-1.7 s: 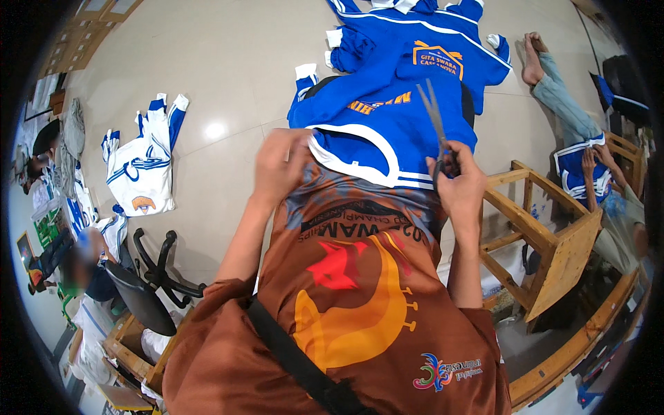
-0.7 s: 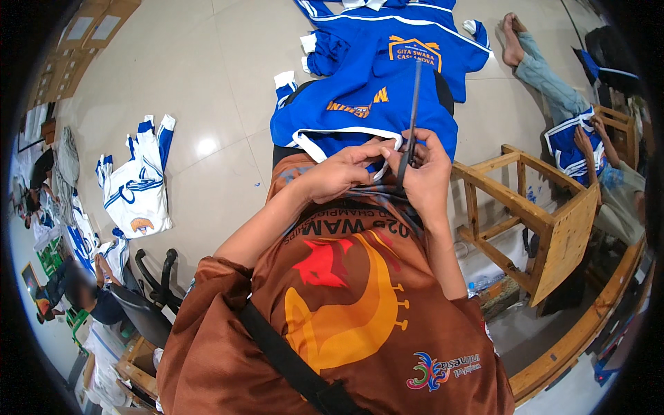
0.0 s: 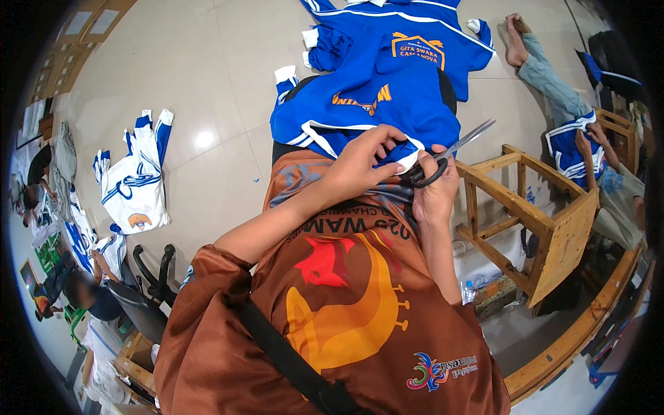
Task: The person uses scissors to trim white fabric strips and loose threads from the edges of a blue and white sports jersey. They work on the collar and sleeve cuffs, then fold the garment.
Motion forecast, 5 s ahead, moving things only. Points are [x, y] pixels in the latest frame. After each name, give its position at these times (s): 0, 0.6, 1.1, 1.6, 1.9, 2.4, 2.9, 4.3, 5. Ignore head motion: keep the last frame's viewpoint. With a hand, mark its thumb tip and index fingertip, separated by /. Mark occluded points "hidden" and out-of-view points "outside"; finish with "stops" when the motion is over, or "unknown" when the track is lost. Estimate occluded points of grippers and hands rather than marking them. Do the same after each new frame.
black-handled scissors: [444, 155] [448, 151] [449, 150] [448, 152] [448, 150] [448, 151] [445, 151] [420, 198] [412, 182]
left hand: [401, 168]/[399, 141] [401, 157]/[403, 149] [402, 159]/[404, 150] [400, 153]/[398, 152] [403, 154]/[402, 148] [400, 149]/[396, 150] [406, 157]/[401, 152] [399, 137]/[393, 139] [399, 138]/[395, 141]
right hand: [424, 151]/[435, 147] [421, 154]/[432, 147] [419, 155]/[432, 146] [415, 162]/[430, 149] [416, 160]/[430, 149] [414, 162]/[429, 149] [414, 162]/[429, 149] [414, 221]/[412, 215] [404, 201]/[402, 197]

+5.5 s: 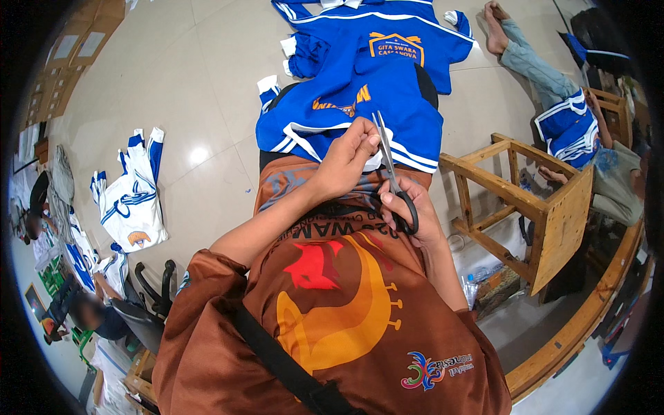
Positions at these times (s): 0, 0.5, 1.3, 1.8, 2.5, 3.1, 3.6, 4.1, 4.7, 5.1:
black-handled scissors: [391, 174] [485, 170] [526, 71] hidden [476, 144] [473, 116] [474, 160] [458, 133] [428, 128] [433, 126]
blue jersey with white collar: [350, 110] [354, 114] [350, 50] outside [346, 159] [347, 142] [347, 178] [364, 179] [357, 180] [357, 181]
left hand: [378, 137]/[378, 141] [232, 127]/[232, 126] [210, 44]/[209, 40] unknown
right hand: [384, 193]/[384, 193] [459, 181]/[468, 169] [505, 74]/[518, 68] unknown

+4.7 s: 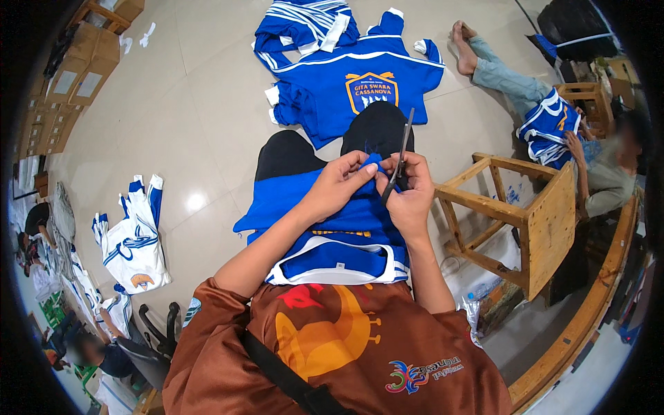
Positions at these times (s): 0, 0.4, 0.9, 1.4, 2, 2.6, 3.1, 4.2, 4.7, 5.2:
black-handled scissors: [399, 162] [404, 159] [404, 160] [410, 159] [409, 194] [390, 201] [389, 202] [426, 165] [418, 161] [397, 215]
left hand: [376, 169]/[374, 172] [365, 168]/[365, 157] [363, 165]/[364, 159] [348, 148]/[353, 157] [338, 142]/[343, 152] [350, 158]/[349, 163] [351, 160]/[349, 169] [367, 171]/[367, 170] [371, 172]/[370, 164] [361, 146]/[357, 144]
right hand: [378, 174]/[395, 157] [377, 182]/[389, 163] [377, 181]/[390, 161] [382, 174]/[395, 157] [399, 213]/[395, 200] [398, 227]/[382, 222] [392, 230]/[380, 224] [390, 181]/[407, 163] [390, 174]/[406, 155] [398, 243]/[382, 227]

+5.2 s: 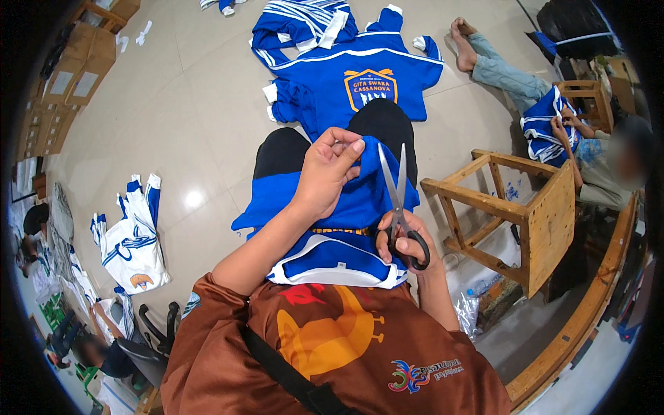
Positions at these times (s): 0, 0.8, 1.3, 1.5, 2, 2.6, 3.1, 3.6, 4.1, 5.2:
black-handled scissors: [398, 213] [395, 214] [388, 210] [385, 207] [398, 211] [433, 165] [435, 167] [433, 161] [415, 172] [431, 171]
left hand: [361, 143]/[358, 141] [361, 147]/[357, 142] [362, 147]/[357, 145] [365, 149]/[358, 144] [366, 148]/[360, 139] [355, 140]/[360, 144] [218, 149]/[211, 143] [394, 178]/[401, 162] [387, 175]/[386, 160] [391, 183]/[390, 166]
right hand: [400, 241]/[383, 225] [403, 245]/[379, 229] [396, 240]/[373, 225] [387, 235]/[370, 223] [398, 245]/[379, 224] [391, 178]/[412, 163] [402, 180]/[413, 164] [400, 173]/[413, 157] [383, 183]/[406, 167] [393, 185]/[408, 169]

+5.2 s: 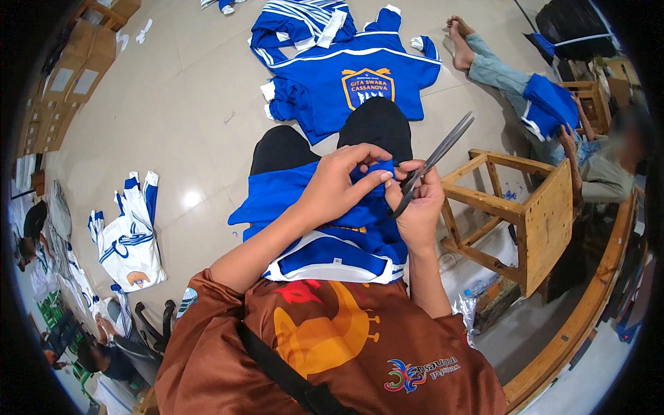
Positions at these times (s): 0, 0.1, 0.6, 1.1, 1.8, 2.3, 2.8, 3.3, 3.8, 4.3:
black-handled scissors: [426, 167] [418, 172] [427, 167] [425, 167] [387, 209] [383, 207] [385, 197] [385, 196] [423, 171] [430, 167]
blue jersey with white collar: [337, 225] [335, 222] [336, 222] [337, 220] [337, 215] [338, 218] [339, 225] [340, 225] [344, 224] [327, 211]
left hand: [386, 178]/[385, 162] [385, 172]/[383, 163] [372, 150]/[375, 154] [378, 163]/[376, 161] [367, 138]/[367, 144] [370, 146]/[367, 149] [378, 161]/[376, 161] [378, 164]/[375, 165] [374, 159]/[374, 164] [278, 137]/[276, 130]
right hand: [388, 181]/[403, 165] [384, 183]/[398, 168] [387, 179]/[403, 165] [386, 180]/[402, 165] [379, 230]/[371, 226] [371, 226]/[367, 222] [373, 215]/[369, 214] [370, 216]/[369, 216] [391, 183]/[413, 169] [390, 178]/[408, 163]

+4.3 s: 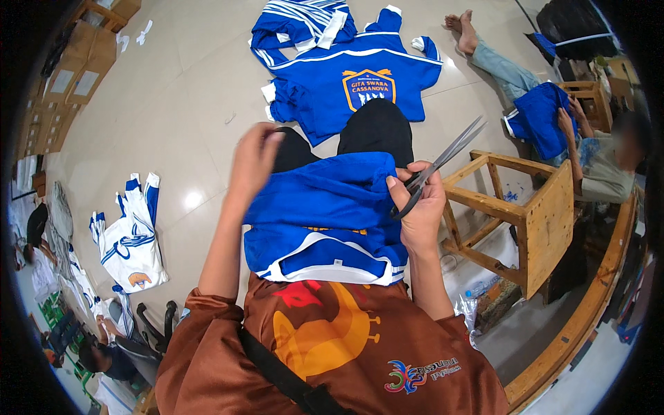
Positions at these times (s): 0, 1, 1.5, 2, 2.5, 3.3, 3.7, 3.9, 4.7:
black-handled scissors: [431, 169] [390, 220] [388, 220] [390, 200] [443, 187] [458, 160] [437, 165] [434, 161] [440, 163]
blue jersey with white collar: [327, 215] [338, 221] [338, 219] [339, 230] [341, 228] [322, 218] stops
left hand: [277, 140]/[275, 133] [364, 151]/[367, 154] [362, 148]/[364, 152] [375, 169]/[374, 172] [372, 167]/[375, 170] [252, 168]/[248, 169] [255, 192]/[255, 186] [250, 196]/[252, 189] [244, 194]/[243, 185]
right hand: [390, 180]/[408, 165] [382, 243]/[376, 239] [379, 240]/[375, 239] [380, 218]/[377, 220] [403, 195]/[417, 183] [420, 172]/[436, 160] [418, 176]/[430, 163] [411, 173]/[424, 159] [421, 169]/[434, 159]

